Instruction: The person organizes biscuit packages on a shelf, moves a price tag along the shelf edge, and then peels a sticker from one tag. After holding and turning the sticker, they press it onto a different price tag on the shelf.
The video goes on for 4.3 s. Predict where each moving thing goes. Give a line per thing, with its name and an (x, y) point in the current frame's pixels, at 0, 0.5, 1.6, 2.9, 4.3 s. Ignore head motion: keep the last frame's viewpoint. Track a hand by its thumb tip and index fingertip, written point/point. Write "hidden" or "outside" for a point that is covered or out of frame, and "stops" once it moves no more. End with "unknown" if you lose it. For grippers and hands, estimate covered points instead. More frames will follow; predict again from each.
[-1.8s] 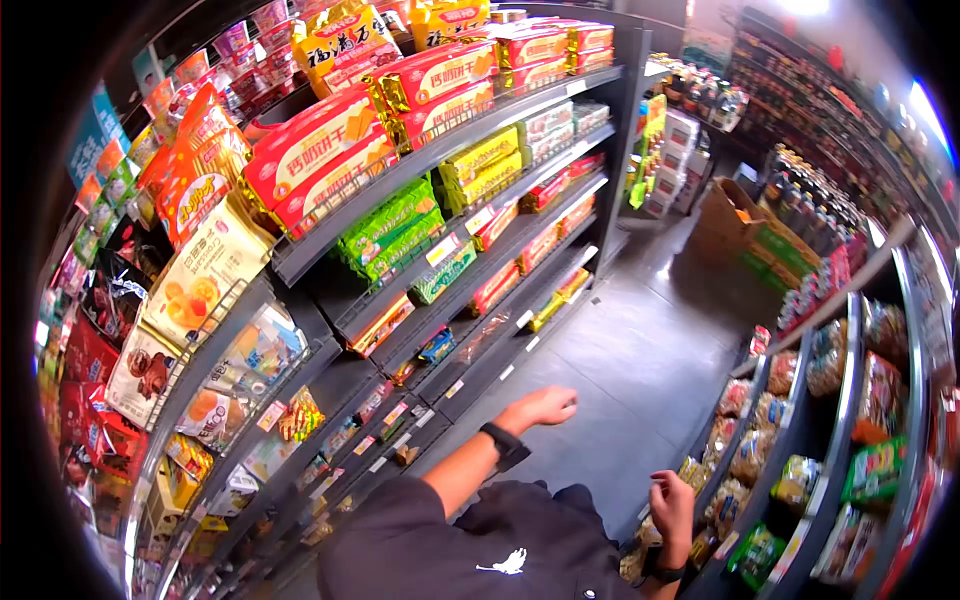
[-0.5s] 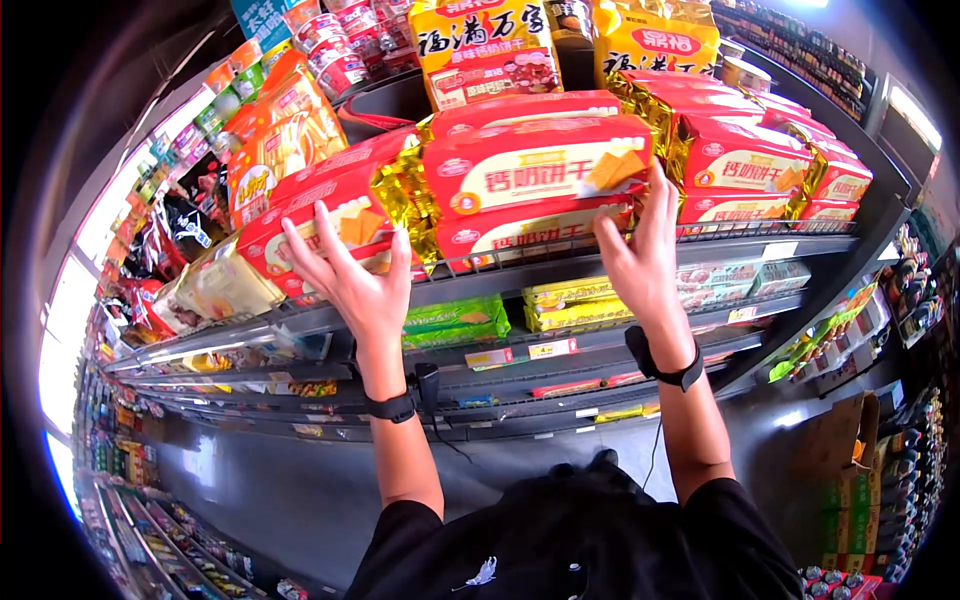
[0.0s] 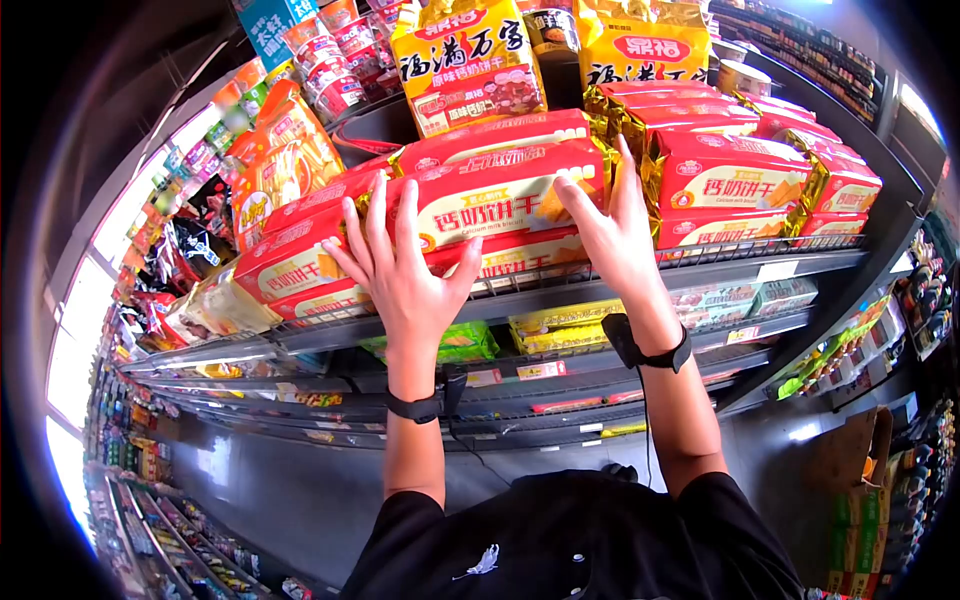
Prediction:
red calcium milk biscuit pack: (495, 198) (489, 196) (511, 186) stops
red calcium milk biscuit pack: (730, 175) (730, 175) (724, 175) (707, 177) (684, 207)
red calcium milk biscuit pack: (693, 120) (693, 120) (693, 120) (642, 136) (637, 163)
red calcium milk biscuit pack: (667, 96) (667, 96) (703, 92) (640, 99) (650, 120)
left hand: (477, 237)/(412, 181) (471, 233)/(407, 182) (760, 96)/(716, 82) (699, 80)/(680, 106) (697, 110)/(670, 125)
right hand: (556, 182)/(617, 142) (557, 185)/(596, 137) (790, 247)/(806, 203) (770, 242)/(786, 233) (761, 238)/(775, 229)

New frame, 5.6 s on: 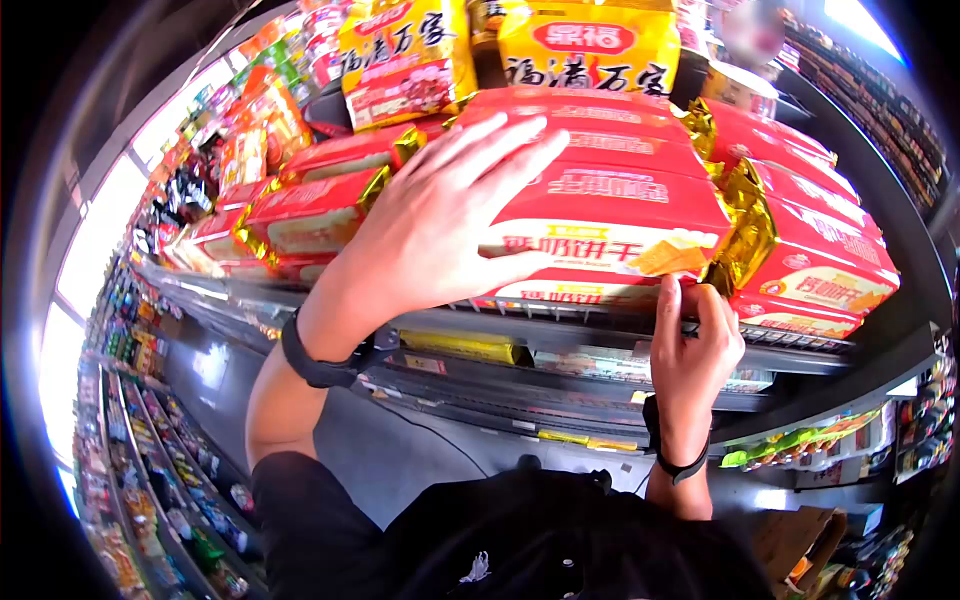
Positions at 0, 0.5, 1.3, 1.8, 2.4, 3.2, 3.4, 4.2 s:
red calcium milk biscuit pack: (593, 222) (581, 220) (581, 220) (581, 213) (551, 214) (528, 215) (510, 210) (519, 217)
red calcium milk biscuit pack: (822, 262) (822, 262) (805, 259) (785, 250) (780, 251) (755, 252) (739, 250) (753, 251)
red calcium milk biscuit pack: (600, 147) (548, 143) stops
red calcium milk biscuit pack: (810, 195) (810, 195) (810, 195) (810, 195) (788, 182) (770, 179) (775, 189) (780, 190)
left hand: (527, 242)/(556, 136) (327, 279)/(276, 231) (653, 362)/(645, 281) (560, 223)/(505, 156) (446, 213)/(397, 167) (451, 210)/(391, 164) (447, 209)/(389, 164) (682, 279)/(660, 185)
right hand: (665, 283)/(678, 308) (677, 328)/(699, 307) (902, 306)/(891, 276) (886, 241)/(854, 231) (868, 246)/(852, 226) (860, 232)/(835, 218) (860, 224)/(825, 214) (856, 200)/(822, 201)

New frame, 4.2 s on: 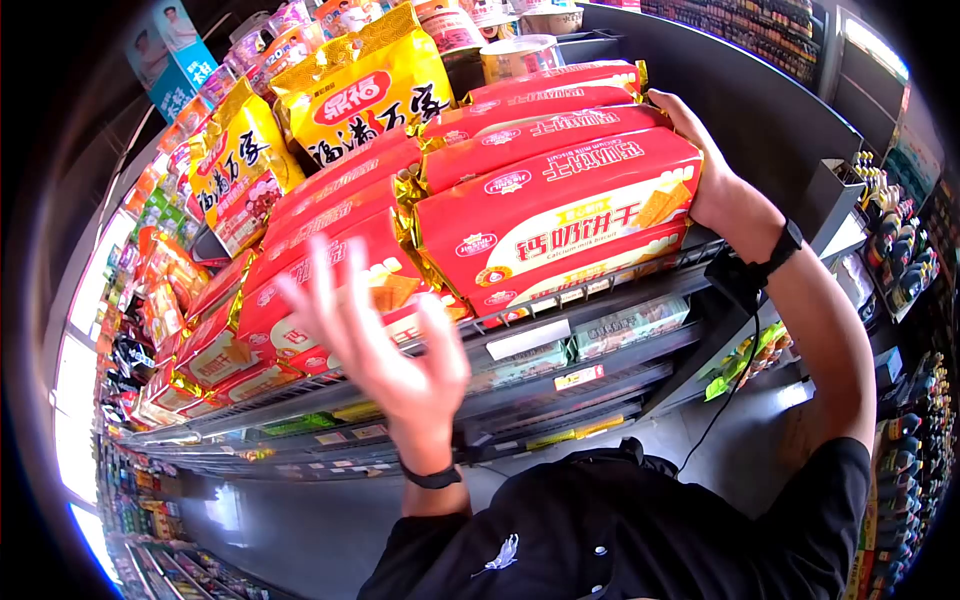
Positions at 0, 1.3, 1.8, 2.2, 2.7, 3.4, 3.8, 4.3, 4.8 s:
red calcium milk biscuit pack: (214, 345) (214, 345) (214, 345) (214, 345) (214, 345) (213, 363) (207, 368) (220, 355) (210, 367)
red calcium milk biscuit pack: (562, 207) (561, 210) (555, 228) stops
red calcium milk biscuit pack: (533, 108) (483, 120) (478, 123) (360, 184) hidden hidden hidden hidden hidden
left hand: (427, 291)/(356, 233) (508, 273)/(482, 204) (439, 306)/(366, 242) (337, 357)/(260, 336) (246, 406)/(210, 404) (192, 363)/(195, 300) (196, 379)/(206, 326) (202, 368)/(213, 293) (197, 360)/(212, 303)
right hand: (652, 92)/(624, 116) (597, 69)/(584, 87) (598, 72)/(588, 81) (681, 66)/(656, 50) (716, 220)/(703, 134) (278, 444)/(263, 431) (264, 422)/(247, 408) (261, 413)/(240, 397) (260, 412)/(240, 398)

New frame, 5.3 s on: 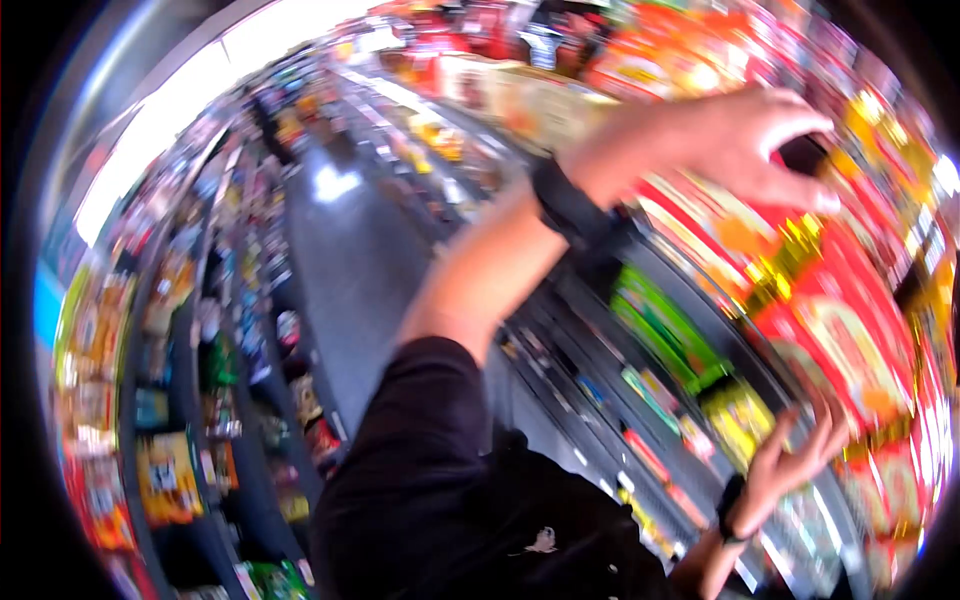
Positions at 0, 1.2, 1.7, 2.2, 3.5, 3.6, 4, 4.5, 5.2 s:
red calcium milk biscuit pack: (720, 210) (699, 181) (699, 184) stops
left hand: (823, 221)/(812, 119) (626, 146)/(692, 113) (637, 146)/(680, 113) (679, 99)/(700, 99) (694, 544)/(700, 533) (680, 533)/(683, 523) (613, 494)/(617, 481) (595, 356)/(597, 333) (631, 277)/(649, 267)
right hand: (798, 408)/(814, 385) (716, 272)/(751, 248) (714, 279)/(748, 245) (707, 345)/(744, 313) outside outside/(701, 598) (648, 537)/(652, 523) (654, 424)/(689, 404) (711, 372)/(737, 391)

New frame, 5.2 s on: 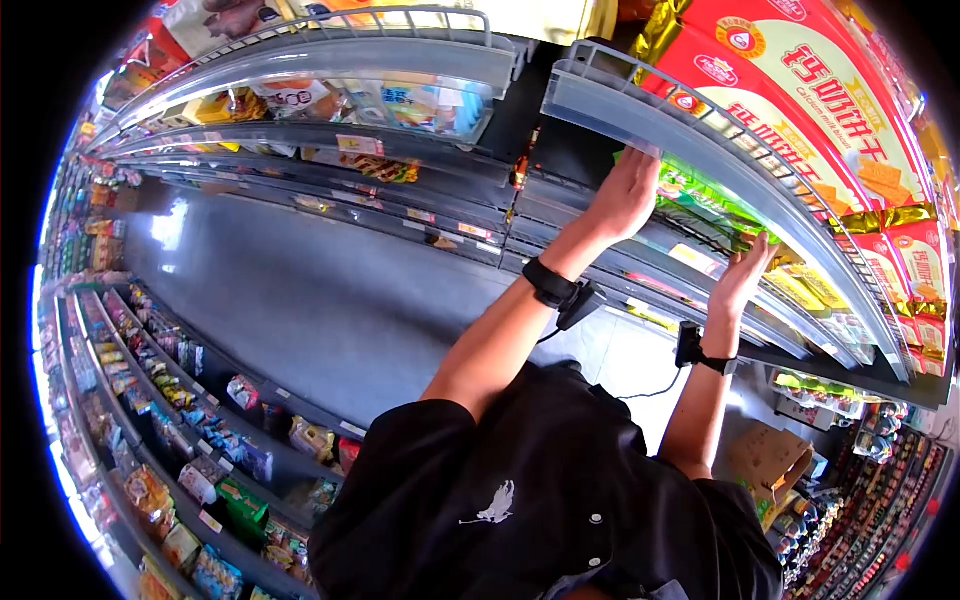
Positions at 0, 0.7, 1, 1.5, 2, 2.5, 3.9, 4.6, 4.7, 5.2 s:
red biscuit pack with black label: hidden hidden (813, 340) (813, 340) (813, 340) (813, 340) (813, 340) (803, 336) (801, 335) (794, 332)
left hand: (657, 159)/(661, 131) (672, 317)/(665, 279) (775, 307)/(768, 269) (795, 294)/(783, 255) (831, 367)/(846, 335) (826, 343)/(833, 329) (789, 385)/(787, 370) (763, 300)/(756, 295) (764, 303)/(757, 297) (772, 298)/(766, 288)
right hand: (761, 235)/(775, 235) (752, 358)/(778, 334) (800, 359)/(815, 337) (821, 344)/(841, 322) (856, 354)/(876, 349) (858, 379)/(877, 363) (815, 377)/(821, 366) (789, 323)/(791, 318) (796, 326)/(795, 324) (807, 323)/(813, 317)

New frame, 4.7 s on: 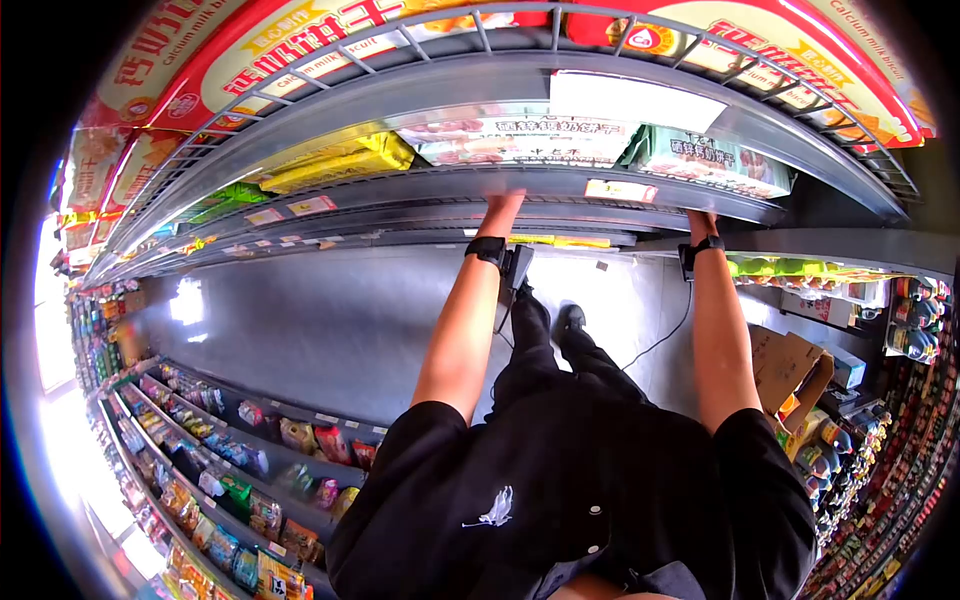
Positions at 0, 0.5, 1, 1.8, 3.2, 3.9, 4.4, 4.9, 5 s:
red biscuit pack with black label: (559, 184) (558, 188) (558, 180) (538, 185) (540, 190) (544, 187) (550, 188) stops
red and cream biscuit pack: (416, 174) (416, 174) (416, 174) (416, 174) (444, 189) (412, 201) stops
left hand: (522, 174)/(514, 170) (527, 162)/(518, 152) (525, 195)/(527, 167) (484, 168)/(476, 156) (432, 199)/(426, 170) (519, 183)/(506, 155) stops
right hand: (679, 186)/(685, 184) (672, 172)/(690, 161) (662, 206)/(664, 182) (674, 165)/(679, 145) (693, 151)/(700, 130) (688, 141)/(694, 117) (692, 131)/(699, 108) (696, 135)/(705, 110) (707, 140)/(716, 116)

